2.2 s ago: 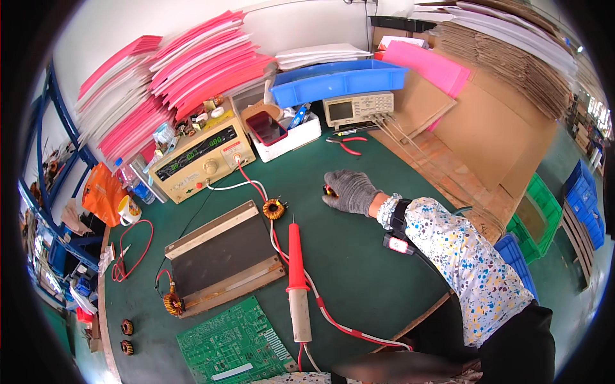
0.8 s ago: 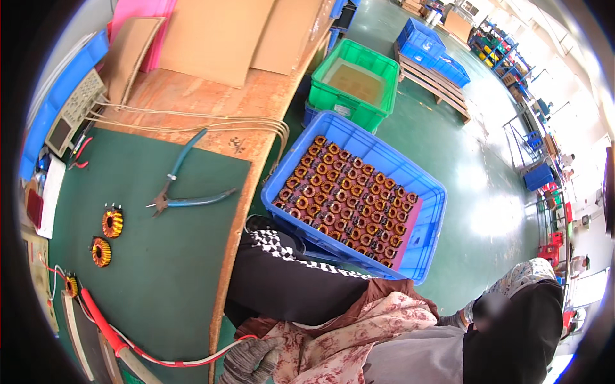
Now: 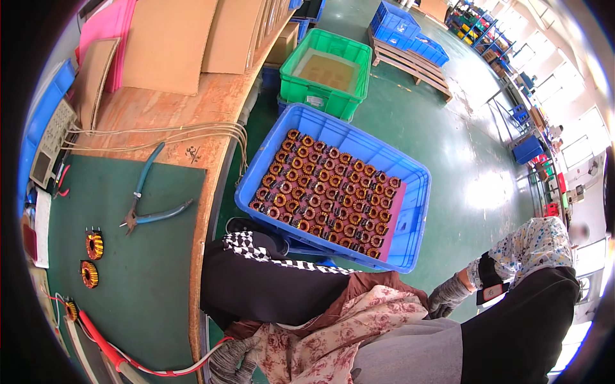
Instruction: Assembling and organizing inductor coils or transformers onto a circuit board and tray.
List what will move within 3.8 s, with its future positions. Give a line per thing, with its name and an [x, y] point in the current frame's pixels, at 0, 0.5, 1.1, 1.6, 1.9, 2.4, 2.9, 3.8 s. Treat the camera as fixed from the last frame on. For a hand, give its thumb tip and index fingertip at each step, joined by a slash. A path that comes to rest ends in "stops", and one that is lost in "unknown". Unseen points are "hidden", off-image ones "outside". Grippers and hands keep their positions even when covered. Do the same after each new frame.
copper toroidal coil: [89, 274] [89, 274] [89, 274] [98, 272] [146, 259] [286, 216] hidden hidden
copper toroidal coil: [71, 310] [71, 310] [71, 310] [71, 310] [71, 310] [75, 312] [93, 322] [187, 350]
left hand: [253, 355]/[255, 341] [255, 358]/[257, 342] [264, 353]/[263, 334] [274, 357]/[266, 338] [281, 379]/[274, 362] [79, 310]/[63, 295] [111, 250]/[101, 228] [217, 359]/[173, 310]
right hand: [432, 317]/[431, 313] [435, 315]/[432, 313] [132, 225]/[138, 214] [110, 288]/[88, 263] [150, 302]/[124, 296] [282, 238]/[278, 210] [390, 261]/[392, 252] [339, 213]/[336, 201]

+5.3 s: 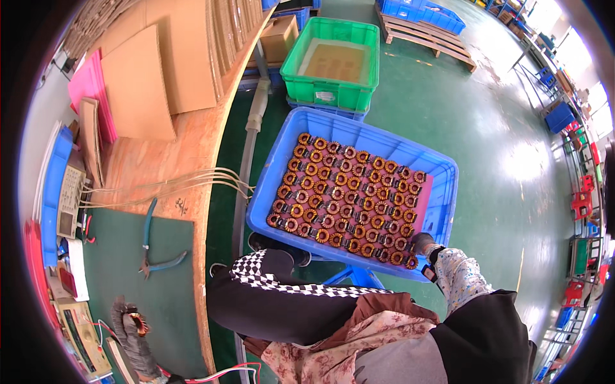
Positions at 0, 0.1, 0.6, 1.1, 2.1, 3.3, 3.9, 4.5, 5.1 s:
copper toroidal coil: [138, 323] [151, 332] [275, 325] [399, 220] hidden hidden hidden hidden hidden
left hand: [126, 315]/[122, 299] [138, 324]/[132, 303] [291, 318]/[285, 287] [294, 340]/[277, 312] [283, 373]/[282, 361] [305, 371]/[294, 358] [345, 366]/[340, 366] [318, 371]/[313, 369] [274, 376]/[274, 371]
right hand: [414, 251]/[412, 244] [414, 250]/[412, 245] [352, 258]/[333, 251] [398, 230]/[395, 224] [422, 235]/[422, 232] [331, 240]/[324, 232] [198, 372]/[182, 376] [169, 315]/[162, 317] [172, 310]/[168, 301]

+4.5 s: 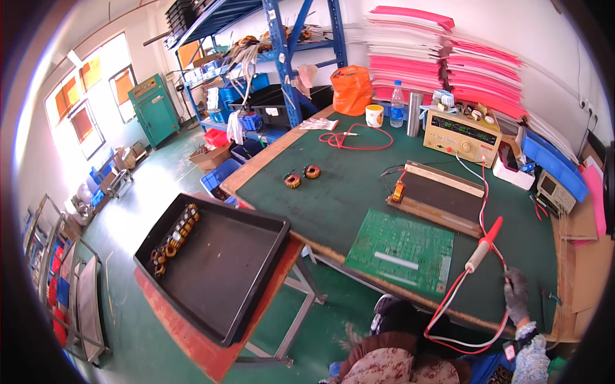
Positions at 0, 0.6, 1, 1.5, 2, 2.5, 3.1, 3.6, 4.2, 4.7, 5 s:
copper toroidal coil: hidden hidden hidden hidden hidden hidden hidden [165, 275] [183, 268] [201, 260] [279, 257]
copper toroidal coil: hidden hidden hidden hidden hidden hidden hidden [218, 272] [245, 256] stops
left hand: [331, 347]/[331, 341] [345, 306]/[345, 304] [343, 286]/[344, 283] [349, 288]/[352, 283] [363, 317]/[372, 310] [245, 309]/[251, 295] [171, 253]/[168, 250] [224, 269]/[218, 255] [181, 277]/[176, 269] [210, 277]/[208, 260] [290, 281]/[303, 258]
right hand: [508, 287]/[507, 278] [516, 295]/[517, 293] [517, 286]/[517, 277] [412, 323]/[416, 308] [458, 334]/[464, 335] [387, 288]/[390, 282] [409, 276]/[412, 265] [410, 271]/[415, 263] [416, 273]/[418, 265] [382, 263]/[383, 251] [299, 265]/[294, 238]

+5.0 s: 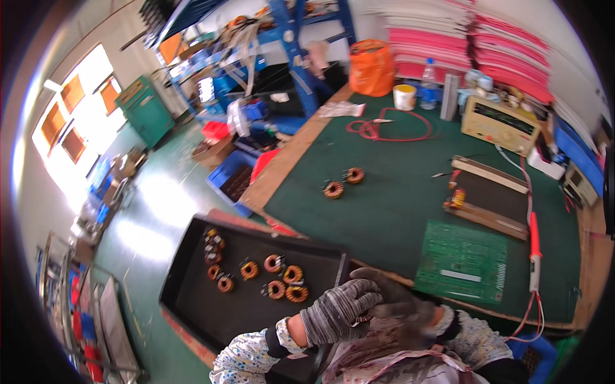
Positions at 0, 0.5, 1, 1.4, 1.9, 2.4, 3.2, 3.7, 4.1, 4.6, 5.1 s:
copper toroidal coil: [363, 315] [477, 227] [462, 201] [469, 202] stops
copper toroidal coil: [276, 289] [281, 291] [274, 288] [273, 295] [426, 269] [470, 208] [479, 205] stops
copper toroidal coil: [297, 293] [297, 293] [297, 293] [297, 293] [297, 293] [300, 296] [305, 302] [442, 256] [485, 213] [488, 208] [488, 208]
copper toroidal coil: [293, 275] [293, 275] [293, 275] [293, 275] [293, 275] [293, 275] [293, 275] [292, 278] [298, 283] [326, 295] [483, 235]
left hand: [366, 323]/[380, 300] [295, 301]/[298, 286] [280, 306]/[278, 280] [279, 302]/[281, 284] [322, 303]/[329, 285] [302, 305]/[311, 284] [311, 307]/[314, 303] [299, 291]/[300, 275] [297, 296]/[303, 276] [321, 306]/[330, 281] [282, 278]/[281, 254]
right hand: [378, 310]/[362, 274] [464, 237]/[464, 225] [455, 219]/[462, 189] [421, 265]/[423, 240] [416, 276]/[412, 259] [466, 220]/[472, 198] [409, 297]/[404, 274] [436, 264]/[434, 252] [480, 224]/[490, 201] [398, 292]/[396, 268] [473, 245]/[482, 223]

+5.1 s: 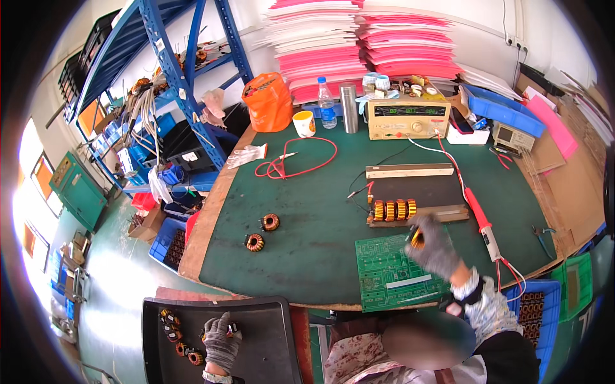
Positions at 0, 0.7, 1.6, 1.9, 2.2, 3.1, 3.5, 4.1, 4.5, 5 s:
copper toroidal coil: [416, 236] [424, 210] stops
copper toroidal coil: [231, 330] [233, 328] [365, 293] [444, 212] [432, 210] stops
copper toroidal coil: [205, 337] [205, 337] [205, 337] [211, 335] [228, 335] [308, 347] [416, 266] [444, 213] [444, 211] [442, 208]
copper toroidal coil: [195, 357] [195, 357] [195, 357] [195, 357] [195, 357] [195, 357] [199, 348] [250, 347] [241, 350] [386, 288]
copper toroidal coil: [182, 348] [182, 348] [182, 348] [182, 348] [182, 348] [182, 348] [184, 342] [237, 325] [242, 328] [242, 328]
left hand: [242, 336]/[231, 315] [243, 337]/[227, 314] [260, 343]/[244, 326] [222, 342]/[207, 327] [238, 341]/[217, 326] [313, 349]/[309, 332] [204, 350]/[186, 339] [245, 334]/[239, 325] [244, 339]/[242, 330] [304, 327]/[309, 310]
right hand: [411, 248]/[412, 224] [422, 229]/[425, 199] [366, 302]/[355, 282] [440, 216]/[443, 195] [434, 218]/[428, 196] [315, 355]/[296, 341] [433, 244]/[404, 253] [443, 219]/[440, 195] [431, 227]/[435, 200] [385, 288]/[373, 276]

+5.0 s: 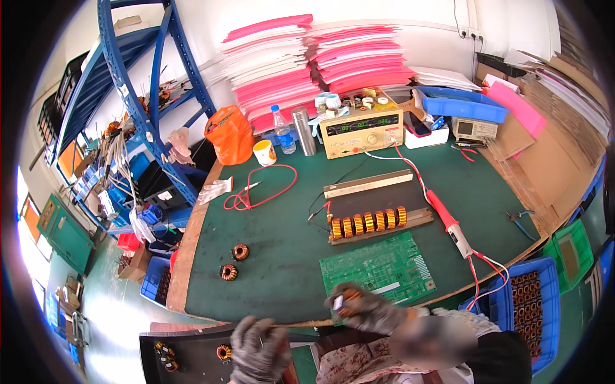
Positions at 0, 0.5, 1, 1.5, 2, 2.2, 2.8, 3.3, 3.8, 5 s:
red and white test probe: [451, 225] [451, 225] [451, 225] [451, 225] [451, 225] [447, 218] [448, 262] stops
copper toroidal coil: [346, 302] [409, 214] stops
copper toroidal coil: [225, 353] [228, 353] [258, 343] [421, 235] [418, 213] stops
left hand: [278, 347]/[277, 330] [235, 353]/[224, 342] [272, 343]/[260, 323] [337, 293]/[330, 268] [336, 293]/[324, 269] [337, 291]/[325, 267] [334, 288]/[326, 267] unknown
right hand: [349, 302]/[336, 292] [412, 223]/[410, 206] [369, 284]/[359, 258] [414, 244]/[410, 223] [419, 224]/[411, 203] [445, 228]/[449, 205] [452, 265]/[451, 256] [452, 274]/[450, 259] [454, 275]/[455, 257] [458, 283]/[457, 263]

